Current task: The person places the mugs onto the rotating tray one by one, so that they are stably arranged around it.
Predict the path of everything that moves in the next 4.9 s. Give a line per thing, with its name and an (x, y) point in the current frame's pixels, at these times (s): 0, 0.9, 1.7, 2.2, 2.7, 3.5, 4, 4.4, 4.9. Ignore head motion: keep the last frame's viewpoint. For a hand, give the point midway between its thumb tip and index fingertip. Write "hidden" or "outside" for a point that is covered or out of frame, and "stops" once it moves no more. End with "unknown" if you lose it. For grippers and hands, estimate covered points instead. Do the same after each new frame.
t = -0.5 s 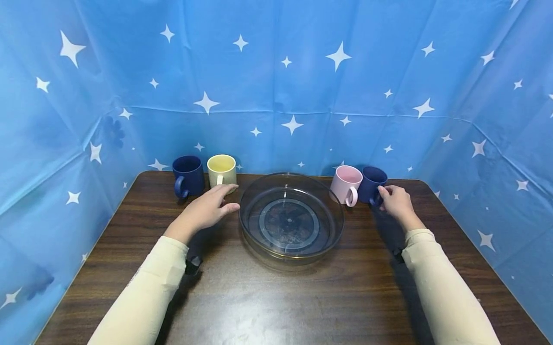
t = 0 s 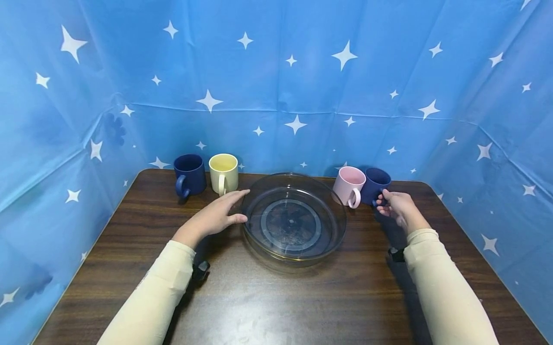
dark blue mug: (374, 186) (378, 184) (388, 175) (387, 168) (371, 160) (338, 159) (317, 163) (303, 170) (292, 183)
right hand: (367, 193) (372, 190) (383, 181) (384, 176) (372, 169) (344, 169) (326, 172) (313, 177) (302, 186)

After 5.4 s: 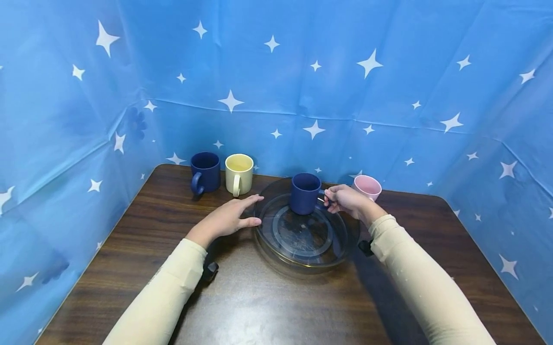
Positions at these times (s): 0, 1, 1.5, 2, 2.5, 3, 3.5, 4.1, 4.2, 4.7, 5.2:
pink mug: (366, 190) (366, 190) (366, 190) (366, 190) (366, 190) (366, 190) (374, 199) (374, 200) (375, 200) (375, 198) (382, 192)
right hand: (315, 195) (311, 185) (311, 184) (336, 178) (364, 193) (355, 201) (354, 200) (355, 200) (355, 201) (356, 198) (362, 192)

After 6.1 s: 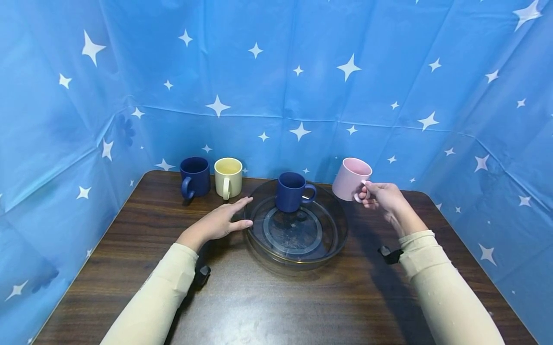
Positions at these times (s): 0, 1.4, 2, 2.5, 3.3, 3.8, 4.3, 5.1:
pink mug: (352, 179) (335, 184) (331, 189) (330, 195) (327, 201) (326, 204) (323, 206) (322, 208)
right hand: (350, 185) (338, 191) (334, 196) (333, 201) (328, 206) (326, 208) (322, 210) (318, 220)

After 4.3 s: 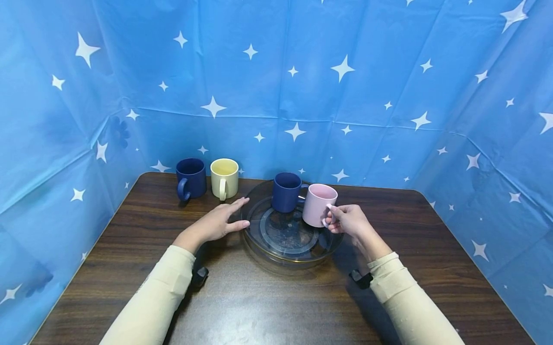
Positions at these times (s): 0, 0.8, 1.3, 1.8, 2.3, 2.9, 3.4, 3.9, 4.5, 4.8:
right hand: (319, 210) (314, 219) (312, 218) (312, 215) (329, 204) (327, 212) stops

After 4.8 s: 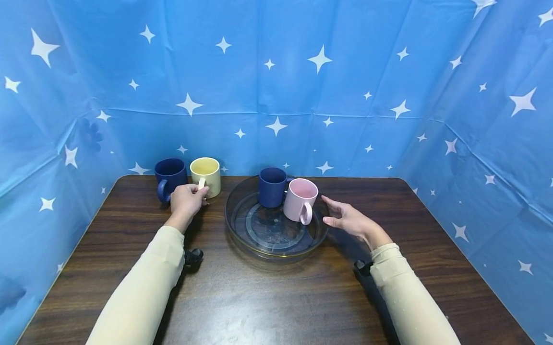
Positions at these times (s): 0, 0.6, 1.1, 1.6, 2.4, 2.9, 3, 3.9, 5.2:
pale yellow mug: (206, 177) (205, 179) (203, 179) (203, 176) (204, 172) (203, 169) (203, 168) (209, 164) (217, 164)
left hand: (206, 188) (202, 188) (200, 188) (199, 187) (198, 183) (197, 180) (197, 179) (201, 176) (206, 177)

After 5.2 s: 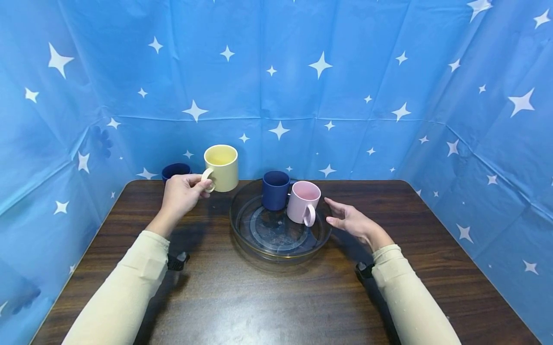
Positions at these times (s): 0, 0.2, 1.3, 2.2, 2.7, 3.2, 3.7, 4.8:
pale yellow mug: (221, 168) (223, 168) (231, 172) (241, 175) (245, 180) (250, 183) (254, 190) (262, 198)
left hand: (211, 180) (212, 180) (218, 183) (224, 187) (228, 189) (232, 193) (234, 199) (240, 207)

